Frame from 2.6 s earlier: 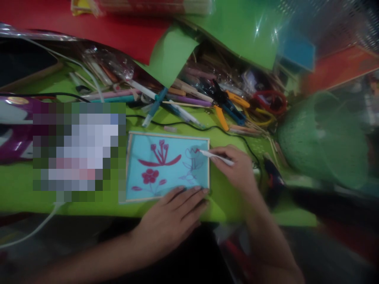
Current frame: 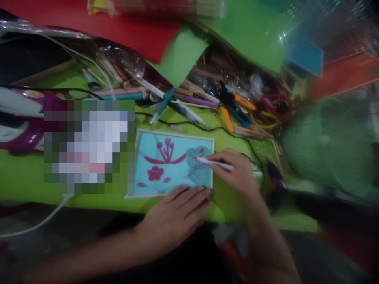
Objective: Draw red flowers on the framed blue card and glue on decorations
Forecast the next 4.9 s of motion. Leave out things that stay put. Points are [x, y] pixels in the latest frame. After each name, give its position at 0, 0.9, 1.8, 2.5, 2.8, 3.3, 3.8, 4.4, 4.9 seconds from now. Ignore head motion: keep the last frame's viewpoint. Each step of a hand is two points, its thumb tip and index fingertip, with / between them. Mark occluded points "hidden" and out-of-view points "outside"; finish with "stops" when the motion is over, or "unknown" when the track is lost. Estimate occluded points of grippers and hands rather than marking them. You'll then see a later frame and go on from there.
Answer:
right hand: [209, 162]/[205, 161] [206, 160]/[202, 158] [207, 156]/[203, 153] [205, 160]/[201, 157] [207, 157]/[203, 154] stops

